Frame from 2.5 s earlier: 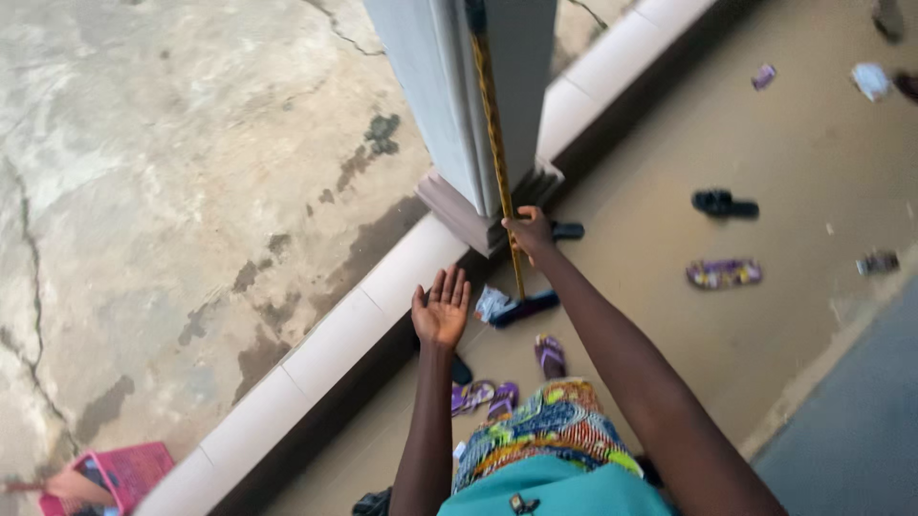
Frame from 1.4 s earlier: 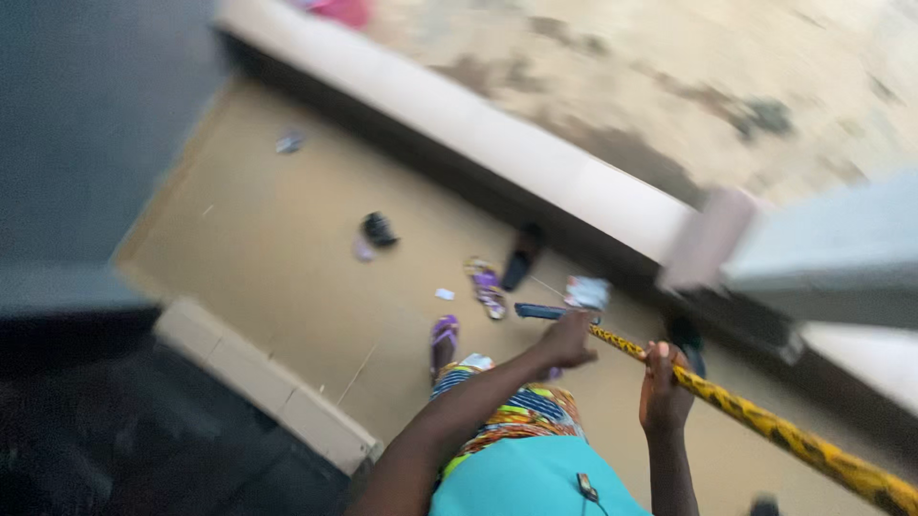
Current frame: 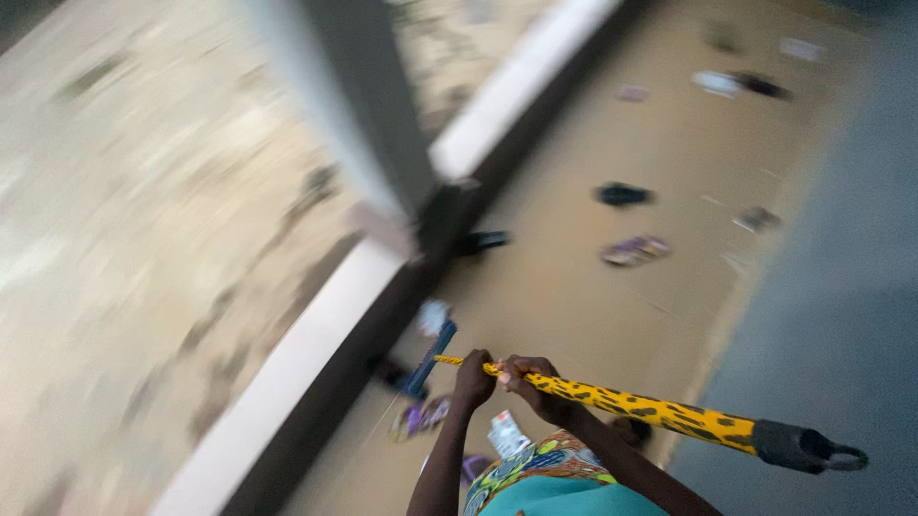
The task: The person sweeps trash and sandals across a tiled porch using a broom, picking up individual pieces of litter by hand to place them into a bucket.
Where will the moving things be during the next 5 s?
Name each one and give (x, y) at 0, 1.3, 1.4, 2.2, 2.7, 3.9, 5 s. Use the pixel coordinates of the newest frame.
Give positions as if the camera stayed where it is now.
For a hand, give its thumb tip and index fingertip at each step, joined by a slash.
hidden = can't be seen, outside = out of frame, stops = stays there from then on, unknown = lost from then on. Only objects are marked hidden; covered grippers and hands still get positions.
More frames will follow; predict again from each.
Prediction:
broom with yellow patterned handle: (495, 370) (487, 331) (487, 331) (662, 237) (713, 172) (803, 34) outside
left hand: (498, 365)/(490, 363) (476, 342)/(472, 336) (476, 340)/(473, 335) (641, 254)/(632, 252) (686, 194)/(678, 193) (765, 68)/(757, 72) outside
right hand: (504, 377)/(518, 387) (503, 308)/(497, 326) (505, 307)/(495, 322) (717, 206)/(712, 230) (781, 128)/(768, 156) outside outside

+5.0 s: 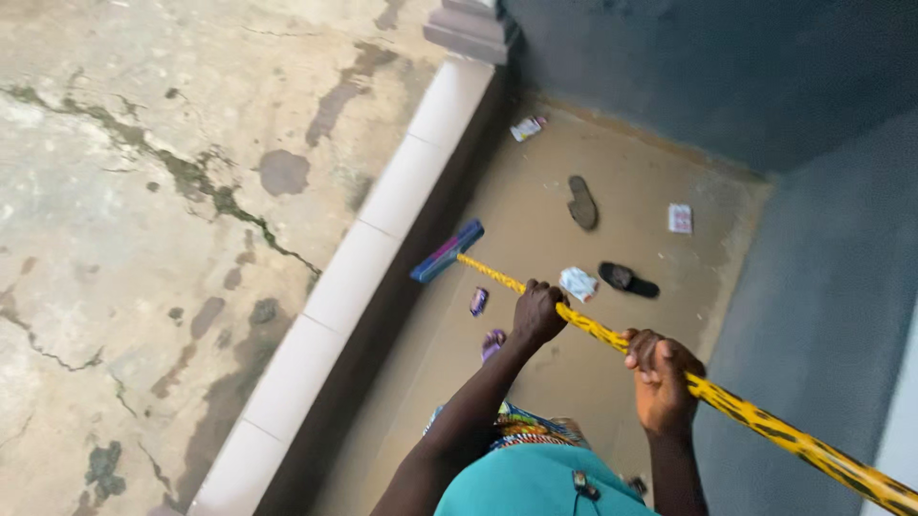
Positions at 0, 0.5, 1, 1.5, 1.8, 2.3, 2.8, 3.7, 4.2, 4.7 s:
broom with yellow patterned handle: (585, 324) (520, 166) (528, 91) (554, 88) (555, 50) (538, 39) (550, 21) (543, 27) (552, 41) (544, 56)
left hand: (565, 311)/(564, 306) (506, 159)/(500, 162) (518, 100)/(510, 104) (530, 105)/(521, 105) (532, 81)/(523, 87) (532, 86)/(529, 86) (543, 47)/(531, 47) (536, 57)/(531, 60) (537, 67)/(532, 71) (534, 94)/(528, 104)
right hand: (665, 348)/(657, 378) (566, 158)/(549, 174) (566, 69)/(555, 75) (598, 43)/(583, 51) outside/(606, 4) outside outside/(617, 2) outside outside outside

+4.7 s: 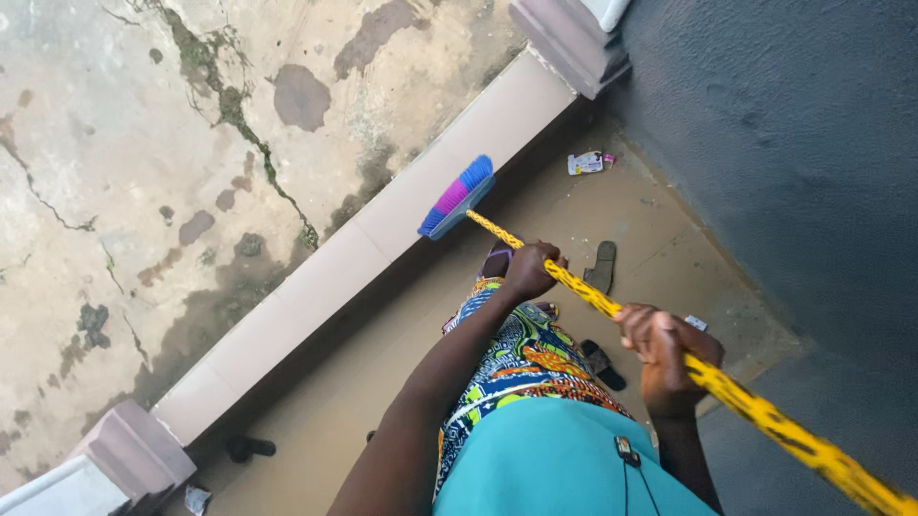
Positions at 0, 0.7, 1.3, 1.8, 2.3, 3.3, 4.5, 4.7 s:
broom with yellow patterned handle: (577, 284) (553, 263) (621, 273) (639, 304) (646, 258) (626, 252) (627, 238) (613, 209)
left hand: (565, 262)/(553, 265) (541, 229)/(531, 230) (616, 247)/(600, 240) (618, 295)/(612, 285) (626, 248)/(630, 239) (612, 251)/(618, 242) (617, 234)/(631, 236) (601, 213)/(612, 212)
right hand: (669, 319)/(656, 354) (623, 320)/(606, 337) (741, 362)/(704, 387) (747, 347)/(714, 371) (690, 299)/(678, 290) (652, 265)/(648, 261) (621, 242)/(626, 243) (601, 212)/(612, 209)

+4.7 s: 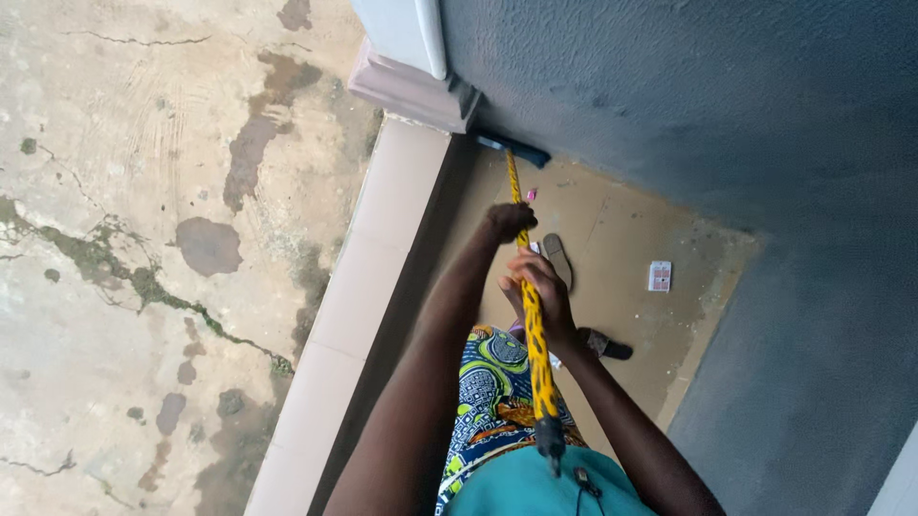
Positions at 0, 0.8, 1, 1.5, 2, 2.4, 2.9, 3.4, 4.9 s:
broom with yellow patterned handle: (524, 244) (568, 279) (574, 280) (589, 305) (550, 300) (557, 273) (560, 316) (588, 303) (543, 266)
left hand: (521, 236)/(531, 230) (556, 272)/(564, 257) (569, 281)/(571, 262) (591, 303)/(590, 294) (555, 295)/(553, 285) (552, 264)/(558, 256) (561, 313)/(561, 302) (586, 297)/(587, 293) (544, 255)/(541, 247)
right hand: (503, 281)/(513, 269) (572, 330)/(569, 330) (569, 311)/(568, 317) (596, 340)/(591, 347) (549, 335)/(545, 332) (552, 315)/(549, 302) (563, 350)/(561, 346) (587, 340)/(592, 338) (535, 314)/(546, 319)

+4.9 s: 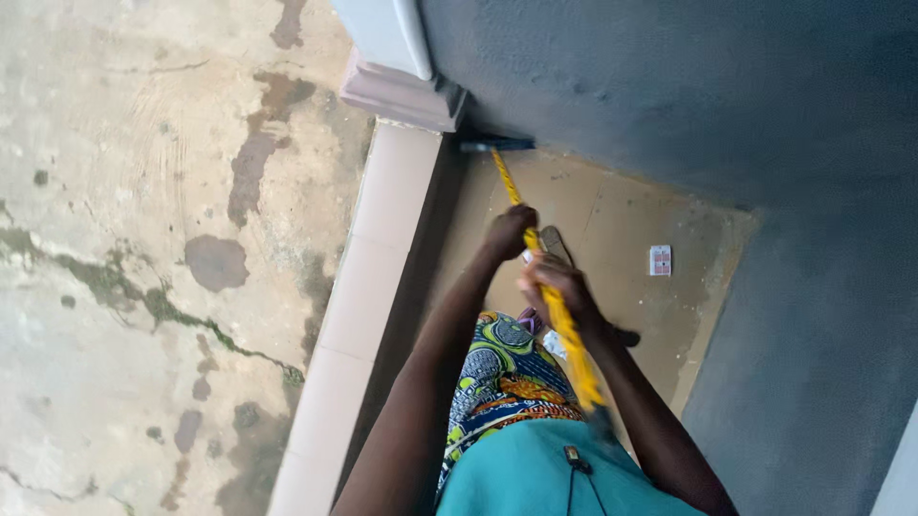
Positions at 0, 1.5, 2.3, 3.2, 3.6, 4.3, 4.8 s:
broom with yellow patterned handle: (534, 244) (549, 286) (509, 236) (495, 192) stops
white, purple and yellow packaging card: (526, 257) (526, 257) (526, 257) (526, 257) (528, 244) (525, 247) (546, 245)
left hand: (536, 237)/(534, 230) (554, 274)/(543, 274) (535, 230)/(530, 228) (494, 184)/(494, 195) (486, 179)/(485, 194) (482, 176)/(483, 195) (489, 184)/(491, 196)
right hand: (525, 282)/(536, 287) (540, 322)/(563, 335) (531, 236)/(545, 213) (520, 275)/(526, 272) (517, 260)/(536, 245) (520, 262)/(537, 246) (531, 259)/(556, 250)

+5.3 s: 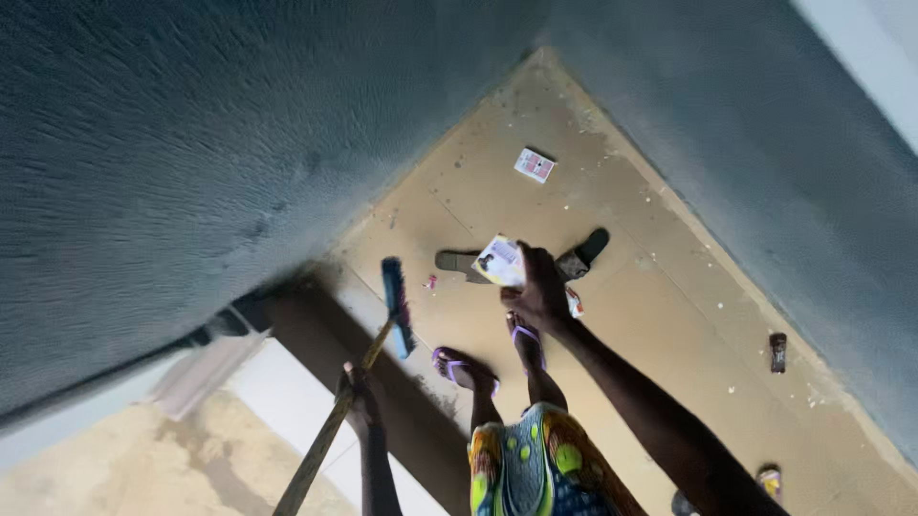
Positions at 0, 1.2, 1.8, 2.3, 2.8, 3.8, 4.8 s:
broom with yellow patterned handle: (354, 384) (628, 451) outside outside outside outside outside
white, purple and yellow packaging card: (501, 262) outside outside outside outside outside outside
left hand: (352, 365)/(364, 374) (648, 451)/(645, 448) outside outside outside outside outside
right hand: (509, 290)/(522, 242) outside outside outside outside outside outside

